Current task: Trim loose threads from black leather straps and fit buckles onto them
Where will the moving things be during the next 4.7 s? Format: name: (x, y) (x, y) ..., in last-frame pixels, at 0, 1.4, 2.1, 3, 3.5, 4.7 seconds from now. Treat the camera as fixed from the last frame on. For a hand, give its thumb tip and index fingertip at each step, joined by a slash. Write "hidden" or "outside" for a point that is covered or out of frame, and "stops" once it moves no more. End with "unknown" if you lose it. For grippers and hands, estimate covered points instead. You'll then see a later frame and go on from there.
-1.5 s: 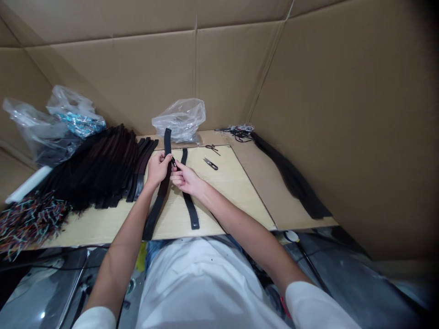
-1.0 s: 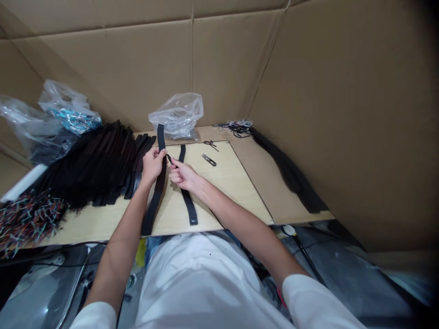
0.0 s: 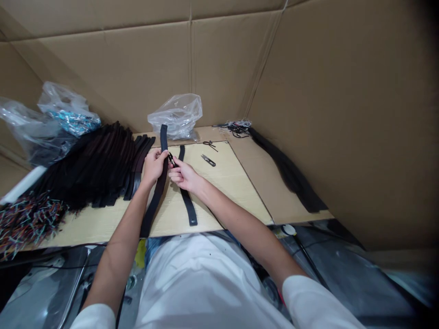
long thin black cord: (172, 161) (177, 174) (201, 199) (203, 201) (205, 203) (205, 204)
left hand: (169, 150)/(164, 158) (166, 143)/(165, 152) (175, 151)/(175, 154) (186, 163)/(180, 171) (185, 162)/(184, 167) (180, 158)/(182, 165)
right hand: (172, 156)/(173, 164) (173, 156)/(169, 160) (172, 152)/(175, 154) (173, 157)/(180, 157) (174, 158)/(178, 158) (206, 160)/(207, 156)

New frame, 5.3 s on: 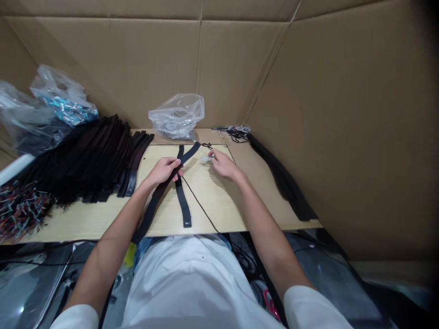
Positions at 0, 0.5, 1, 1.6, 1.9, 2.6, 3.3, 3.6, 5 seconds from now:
small black thread snips: (209, 159) (194, 161) (193, 167) (193, 172) stops
left hand: (183, 160)/(182, 168) (184, 161)/(184, 170) (188, 166)/(183, 176) (187, 170)/(183, 179) (187, 170)/(183, 179) (184, 178)/(184, 180) (186, 171)/(181, 181) stops
right hand: (214, 158)/(207, 157) (195, 161)/(192, 163) (195, 169)/(195, 171) (192, 174)/(194, 176) stops

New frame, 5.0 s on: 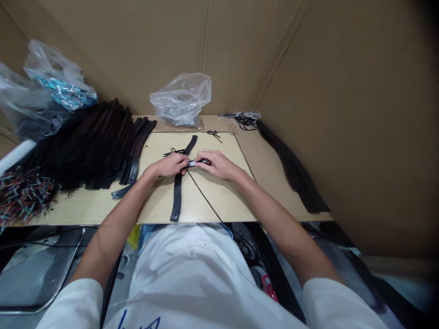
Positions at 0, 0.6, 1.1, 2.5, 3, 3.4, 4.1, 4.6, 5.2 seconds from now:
left hand: (191, 162)/(185, 171) (191, 161)/(185, 171) (187, 169)/(190, 170) (191, 162)/(187, 170) (191, 162)/(186, 171) (190, 165)/(185, 173) (189, 167)/(191, 160) (190, 175)/(191, 173) (190, 170)/(188, 167)

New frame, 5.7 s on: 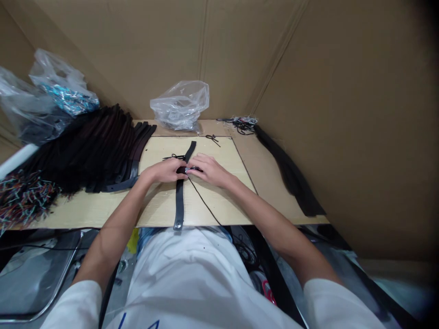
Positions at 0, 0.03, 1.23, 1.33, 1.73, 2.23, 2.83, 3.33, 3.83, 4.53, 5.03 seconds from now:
long black leather strap: (162, 175) (162, 175) (166, 164) (167, 164) (167, 163) (169, 163) (161, 168) (158, 168) (165, 160) (174, 164) (178, 152)
small black thread snips: (193, 169) (193, 169) (209, 149) (210, 144) (211, 146) (215, 147) (193, 162) (188, 164) (208, 149) (223, 143) (237, 142)
left hand: (188, 177)/(189, 175) (188, 177)/(189, 174) (188, 163)/(182, 163) (189, 163)/(183, 163) (188, 156)/(184, 163) (190, 162)/(188, 162) (185, 155)/(181, 164) (185, 158)/(183, 167) (188, 160)/(185, 157) (183, 147)/(177, 142) (184, 158)/(178, 160)
right hand: (187, 171)/(189, 172) (188, 171)/(190, 171) (202, 153)/(206, 149) (201, 152)/(206, 145) (200, 151)/(206, 147) (204, 146)/(210, 147) (193, 164)/(193, 164) (188, 166)/(188, 168) (202, 151)/(204, 152) (211, 144)/(219, 148) (245, 125)/(243, 136)

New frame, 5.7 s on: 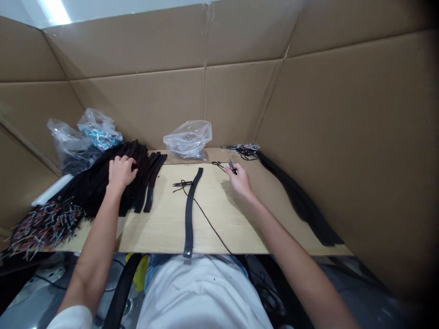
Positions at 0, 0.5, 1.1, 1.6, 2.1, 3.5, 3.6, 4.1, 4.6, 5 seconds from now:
black leather strap with metal stud: (189, 208) (189, 208) (189, 208) (189, 208) (189, 208) (189, 208) (189, 208) (189, 209) (179, 202) (168, 188)
small black thread snips: (233, 167) (227, 170) (223, 172) (221, 175) (220, 179) (221, 183) stops
long thin black cord: (209, 224) (209, 224) (209, 224) (209, 224) (209, 224) (209, 223) (209, 224) (211, 225) (220, 216) (228, 206)
left hand: (138, 169)/(136, 164) (138, 168)/(135, 168) (129, 183)/(126, 182) (131, 177)/(129, 179) (135, 176)/(131, 175) (191, 180)/(189, 185) (191, 176)/(189, 183) (200, 195)/(190, 194) (198, 197)/(191, 193) (177, 182)/(186, 180)
right hand: (224, 164)/(229, 171) (219, 168)/(226, 174) (216, 173)/(223, 177) (215, 176)/(221, 179) (219, 181)/(220, 181) (188, 186)/(186, 182) (188, 182)/(186, 186) (203, 170)/(199, 175) (229, 158)/(223, 165) (241, 153)/(234, 161)

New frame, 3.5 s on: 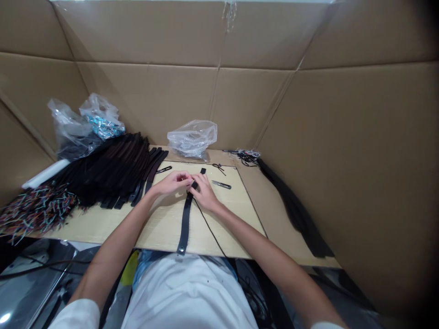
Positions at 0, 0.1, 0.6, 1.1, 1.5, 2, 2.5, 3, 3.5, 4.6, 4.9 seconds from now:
black leather strap with metal stud: (187, 209) (187, 209) (187, 208) (180, 200) (171, 185) (177, 214) (177, 184) (191, 179) (191, 181) (187, 177) (191, 178)
long thin black cord: (208, 225) (208, 225) (209, 227) (218, 219) (226, 209) (238, 219) (226, 225) (221, 229) (221, 229) (212, 230) (215, 232)
left hand: (193, 180)/(189, 184) (194, 176)/(190, 182) (199, 195)/(189, 194) (199, 198)/(192, 192) (181, 181)/(189, 179) (196, 213)/(194, 207) (185, 160)/(180, 165) (193, 175)/(193, 172) (198, 178)/(192, 173) (191, 172)/(178, 166) (193, 174)/(182, 165)
right hand: (188, 185)/(186, 181) (189, 181)/(186, 185) (206, 171)/(200, 176) (233, 161)/(225, 169) (245, 159)/(236, 165) (241, 156)/(233, 160) (201, 174)/(200, 176) (194, 181)/(197, 195) (196, 178)/(196, 185) (189, 186)/(192, 192) (192, 180)/(188, 186)

